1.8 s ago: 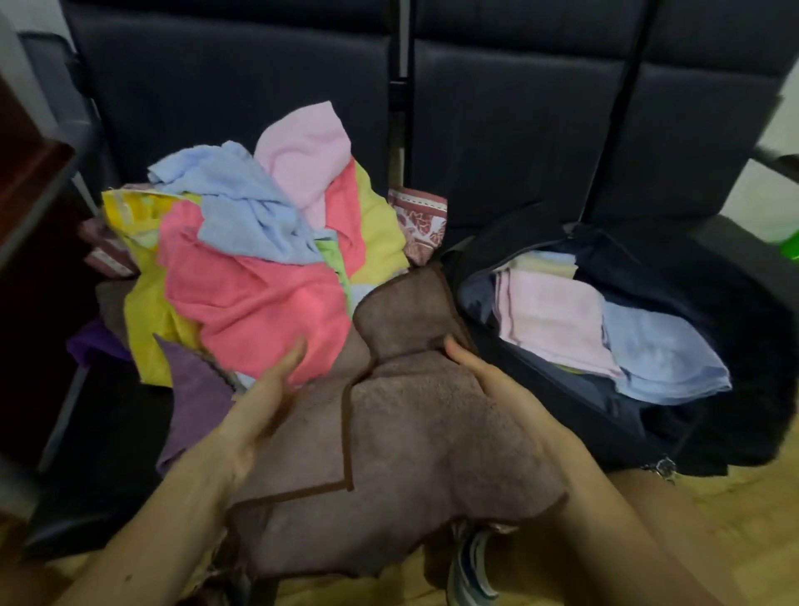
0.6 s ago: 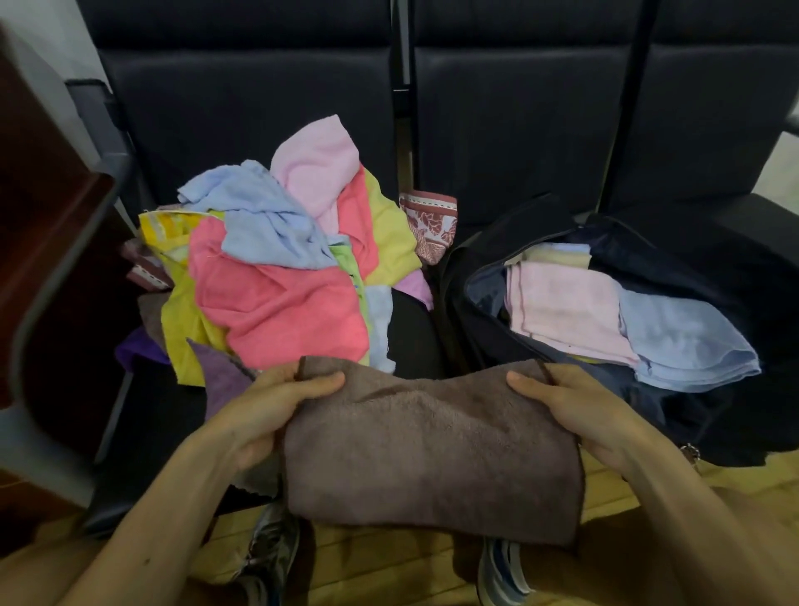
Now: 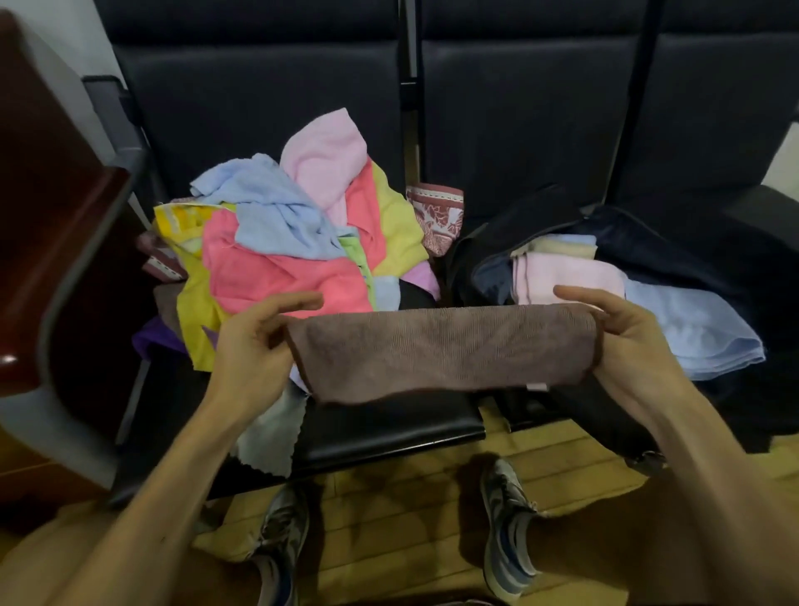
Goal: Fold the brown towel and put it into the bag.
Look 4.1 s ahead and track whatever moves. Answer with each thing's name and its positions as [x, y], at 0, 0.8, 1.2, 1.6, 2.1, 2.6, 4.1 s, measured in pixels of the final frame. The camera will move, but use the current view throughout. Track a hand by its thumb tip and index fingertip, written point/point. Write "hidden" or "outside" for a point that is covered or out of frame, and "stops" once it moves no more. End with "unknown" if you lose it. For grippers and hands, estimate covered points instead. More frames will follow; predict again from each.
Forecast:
brown towel: [443, 352] [433, 359] [401, 372] [395, 449] [439, 447] [447, 411] [411, 415]
left hand: [295, 342]/[326, 302] [293, 332]/[317, 320] [266, 302]/[287, 318] [387, 374]/[392, 351] [312, 317]/[319, 323] [416, 386]/[428, 376] [341, 367]/[373, 362]
right hand: [559, 325]/[550, 292] [562, 320]/[554, 308] [570, 324]/[544, 349] [449, 436]/[428, 408] [442, 388]/[435, 379] [462, 347]/[435, 339] [467, 370]/[457, 360]

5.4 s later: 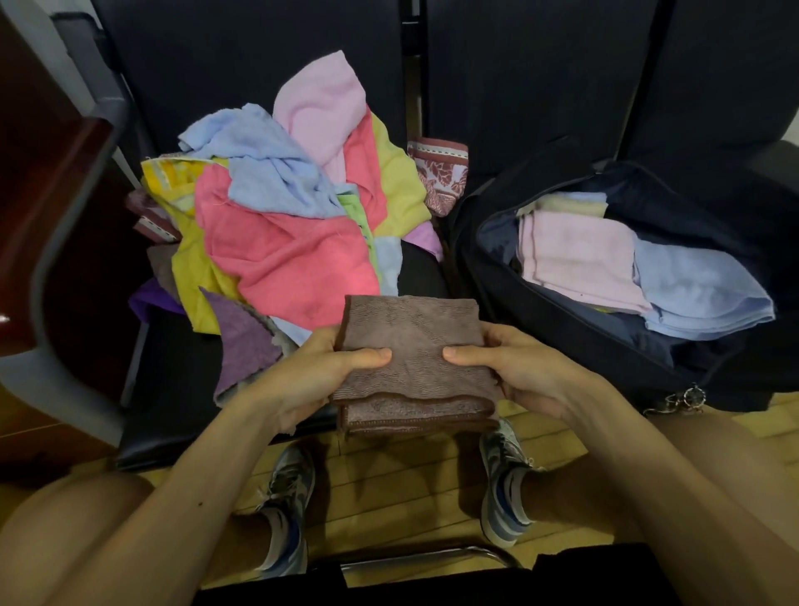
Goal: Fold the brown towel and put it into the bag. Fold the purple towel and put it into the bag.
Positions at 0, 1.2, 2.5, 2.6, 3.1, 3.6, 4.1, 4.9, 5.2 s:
brown towel: [412, 360] [447, 379] [600, 321] [594, 316] [584, 303] [596, 299] stops
purple and grey towel: [245, 345] [245, 345] [245, 345] [245, 345] [245, 345] [245, 345] [245, 345] [261, 360] [268, 386]
left hand: [392, 358]/[398, 340] [425, 388]/[426, 374] [601, 300]/[569, 304] [587, 299]/[556, 297] [561, 307]/[556, 281] [548, 259]/[541, 243] [271, 323]/[272, 328] [263, 370]/[250, 361] [244, 349]/[244, 355]
right hand: [442, 358]/[434, 332] [476, 364]/[474, 348] [624, 315]/[632, 305] [614, 312]/[627, 300] [605, 315]/[633, 298] [641, 284]/[664, 269] [357, 343]/[367, 351] [285, 375]/[285, 377] [290, 401]/[304, 410]

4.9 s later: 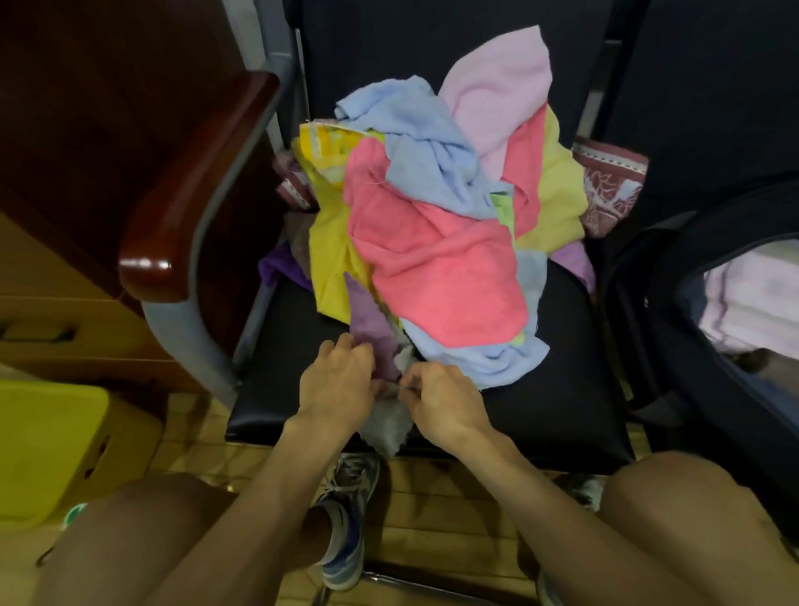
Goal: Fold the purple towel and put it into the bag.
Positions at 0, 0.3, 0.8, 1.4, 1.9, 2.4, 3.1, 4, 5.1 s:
purple and grey towel: [381, 362] [387, 396] [481, 397] [697, 447] [685, 478] [696, 422] [634, 444] [687, 454] [645, 452]
left hand: [380, 373]/[367, 359] [369, 347]/[366, 353] [466, 313]/[488, 328] [607, 385]/[631, 419] [604, 398]/[614, 406] [574, 401]/[607, 398] [520, 393]/[571, 430] [532, 349]/[598, 401] [573, 399]/[639, 424]
right hand: [404, 386]/[401, 387] [408, 419]/[419, 432] [506, 408]/[498, 364] [737, 390]/[694, 371] [722, 467]/[704, 424] [744, 469]/[747, 458] [694, 458]/[688, 398] [704, 440]/[658, 395] [673, 424]/[686, 442]

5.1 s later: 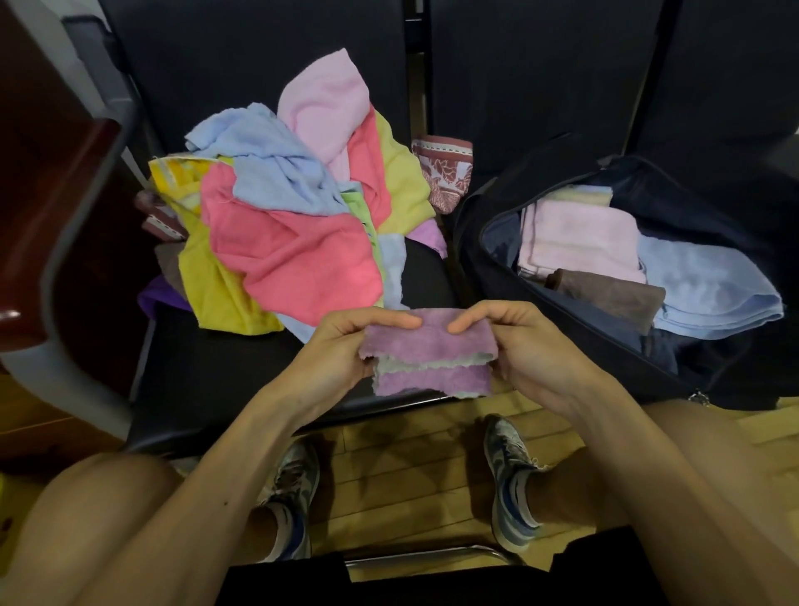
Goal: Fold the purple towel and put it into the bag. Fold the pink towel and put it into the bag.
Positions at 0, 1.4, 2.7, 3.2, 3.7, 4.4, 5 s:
purple and grey towel: [429, 351] [607, 285] [602, 289] stops
bright pink towel: [295, 256] [295, 256] [295, 256] [276, 228] [336, 294] [405, 366] [440, 350]
left hand: [393, 333]/[421, 332] [584, 282]/[591, 272] [348, 304]/[339, 304] [299, 236]/[302, 248] [249, 211]/[259, 219] [377, 311]/[376, 330] [460, 396]/[438, 375]
right hand: [461, 330]/[447, 334] [616, 299]/[625, 288] [365, 312]/[378, 310] [340, 288]/[352, 266] [313, 284]/[324, 281] [404, 357]/[397, 326] [429, 295]/[432, 299]

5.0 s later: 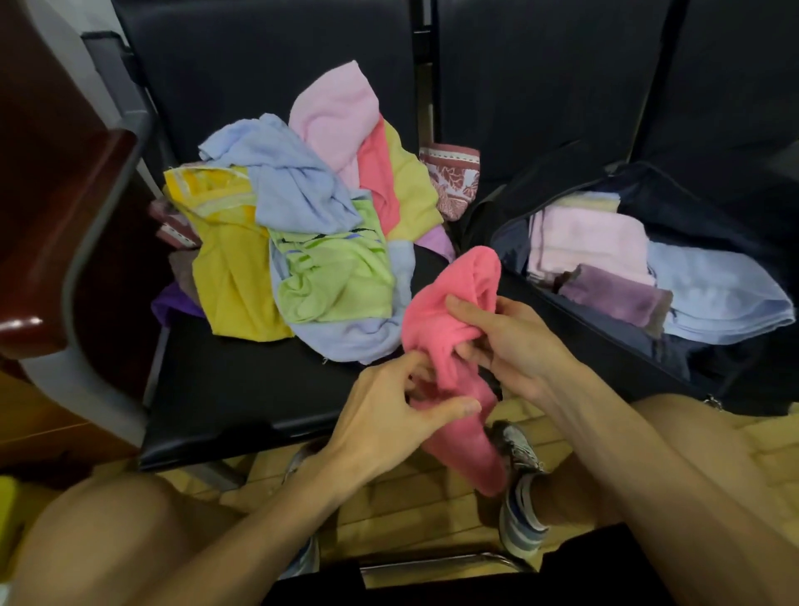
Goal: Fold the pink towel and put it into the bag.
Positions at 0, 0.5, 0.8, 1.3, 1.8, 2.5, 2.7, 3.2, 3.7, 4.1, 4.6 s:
bright pink towel: [452, 356] [462, 359] [455, 386] [413, 393] [410, 398] [461, 377] [489, 355] [410, 379] [412, 387] [414, 400] [415, 407]
left hand: [475, 402]/[452, 381] [419, 398]/[389, 411] [425, 394]/[391, 410] [405, 308]/[415, 321] [403, 320]/[411, 333] [463, 381]/[465, 325] [390, 396]/[380, 400] [336, 304]/[344, 302] [408, 309]/[397, 340] [435, 326]/[453, 340] [424, 341]/[444, 347]
right hand: [443, 302]/[445, 306] [476, 284]/[479, 293] [490, 302]/[499, 312] [424, 395]/[449, 376] [425, 400]/[425, 418] [470, 313]/[463, 316] [533, 270]/[545, 278] [495, 311]/[507, 344] [440, 316]/[437, 344] [430, 331]/[415, 340] [423, 334]/[423, 358]

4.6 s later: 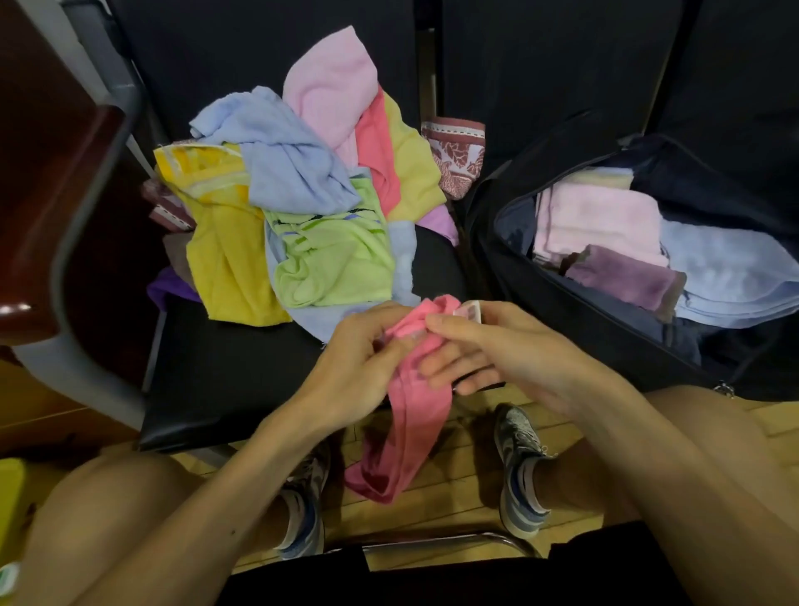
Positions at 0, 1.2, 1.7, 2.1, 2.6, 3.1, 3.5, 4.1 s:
bright pink towel: [415, 394] [445, 356] [421, 366] [375, 350] [463, 344] [484, 356] [437, 430] [501, 406]
left hand: [423, 327]/[443, 333] [344, 267]/[379, 268] [379, 268]/[395, 283] [338, 241]/[360, 240] [366, 265]/[418, 287] [485, 407]/[490, 377] [441, 334]/[465, 337] [460, 368]/[484, 360]
right hand: [420, 320]/[422, 345] [523, 344]/[529, 302] [507, 294]/[464, 287] [409, 403]/[398, 391] [511, 248]/[479, 246] [559, 242]/[541, 244] [508, 323]/[419, 398] [540, 322]/[533, 338]

